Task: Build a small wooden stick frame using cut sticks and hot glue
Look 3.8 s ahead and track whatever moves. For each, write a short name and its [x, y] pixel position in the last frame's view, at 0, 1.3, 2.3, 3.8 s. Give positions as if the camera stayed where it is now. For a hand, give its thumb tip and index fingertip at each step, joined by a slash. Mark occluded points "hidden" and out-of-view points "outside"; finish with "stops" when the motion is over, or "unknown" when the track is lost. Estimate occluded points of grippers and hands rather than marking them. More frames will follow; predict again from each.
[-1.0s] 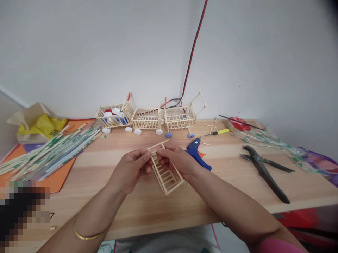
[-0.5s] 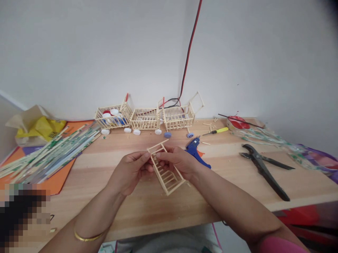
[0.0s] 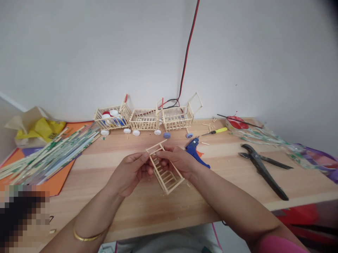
left hand: [151, 155]/[156, 160] [147, 153]/[150, 157] [153, 153]/[151, 158] [145, 148]/[146, 147]

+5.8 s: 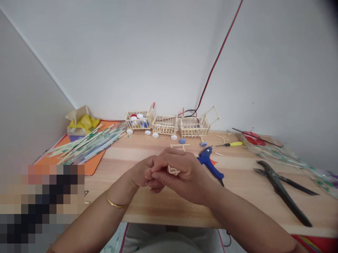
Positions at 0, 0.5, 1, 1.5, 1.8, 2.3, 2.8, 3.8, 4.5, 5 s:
right hand: [157, 171]/[153, 175] [169, 162]/[169, 169] [165, 157]/[165, 162] [172, 174]/[175, 180] [228, 148]/[215, 157] [272, 175]/[277, 176] [292, 189]/[274, 191] [219, 126]/[220, 121] [189, 150]/[185, 152] [186, 154]/[183, 150]

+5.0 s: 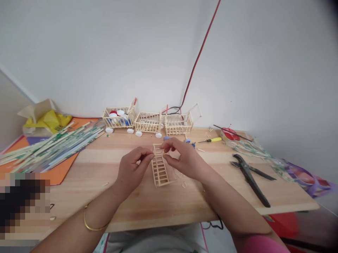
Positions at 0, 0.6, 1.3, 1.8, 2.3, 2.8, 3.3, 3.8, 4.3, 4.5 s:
short cut wooden stick: [158, 155] [164, 151] [161, 154] [163, 151] [163, 152] [163, 151] [162, 151] [162, 152] [163, 149] [182, 139]
left hand: [151, 156]/[153, 158] [160, 153]/[161, 154] [160, 152]/[156, 159] [161, 152]/[157, 159] [161, 151]/[157, 159] [160, 152]/[157, 159] [159, 152]/[156, 160] [159, 152]/[156, 161] [158, 151]/[155, 160] [154, 147]/[153, 157]
right hand: [168, 155]/[164, 151] [170, 153]/[168, 152] [168, 153]/[166, 155] [171, 148]/[172, 147] [167, 149]/[171, 149] [167, 149]/[170, 148] [169, 148]/[170, 149] [168, 149]/[168, 151] [169, 150]/[168, 152] [190, 135]/[187, 145]

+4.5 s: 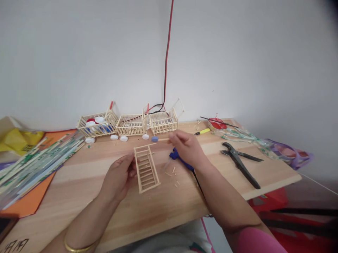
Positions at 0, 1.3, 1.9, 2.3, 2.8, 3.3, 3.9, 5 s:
ladder-like wooden stick frame: [146, 169] [147, 168] [148, 172] [128, 168] [123, 173] [135, 165] [136, 165] [141, 160]
short cut wooden stick: [164, 139] hidden [161, 146] hidden hidden hidden hidden hidden
left hand: [136, 153]/[137, 163] [136, 158]/[132, 153] [140, 156]/[142, 155] [129, 149]/[131, 149] [121, 149]/[124, 150] [134, 154]/[132, 149] [143, 161]/[142, 161] [111, 147]/[107, 150]
right hand: [171, 135]/[171, 144] [172, 136]/[178, 145] [165, 144]/[175, 151] [160, 153]/[163, 156] [143, 173]/[140, 171] [146, 164]/[146, 160] [146, 160]/[148, 159] [151, 163]/[148, 162]

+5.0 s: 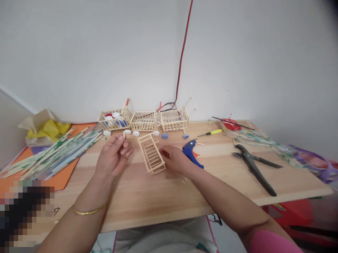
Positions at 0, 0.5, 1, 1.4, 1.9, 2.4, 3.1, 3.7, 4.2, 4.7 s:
left hand: [127, 138]/[124, 140] [151, 165]/[154, 162] [151, 169]/[149, 164] [156, 173]/[151, 175] [149, 175]/[148, 180] [110, 232]/[111, 227] [150, 192]/[162, 183] [149, 214]/[154, 216] [131, 193]/[132, 208] [99, 132]/[97, 134]
right hand: [160, 157]/[157, 156] [159, 166]/[155, 158] [214, 120]/[215, 119] [178, 148]/[175, 142] [159, 170]/[159, 169] [159, 174]/[158, 164] unknown

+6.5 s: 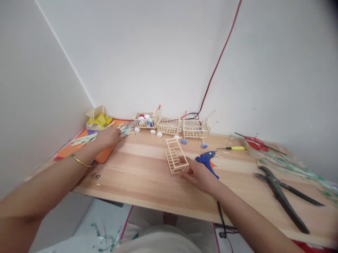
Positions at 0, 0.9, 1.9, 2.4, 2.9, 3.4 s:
pair of wooden chopsticks: hidden [125, 124] [239, 170] [232, 198] [223, 176] [198, 179]
green-printed clear chopstick wrapper: hidden [125, 124] [152, 160] [191, 195] hidden hidden
left hand: [123, 137]/[119, 138] [129, 129]/[133, 130] [153, 166]/[155, 170] [179, 200]/[177, 212] unknown
right hand: [184, 173]/[180, 160] [203, 170]/[201, 162] [258, 141]/[251, 150] [218, 185]/[215, 187] [242, 158]/[227, 163] [197, 177]/[190, 181]

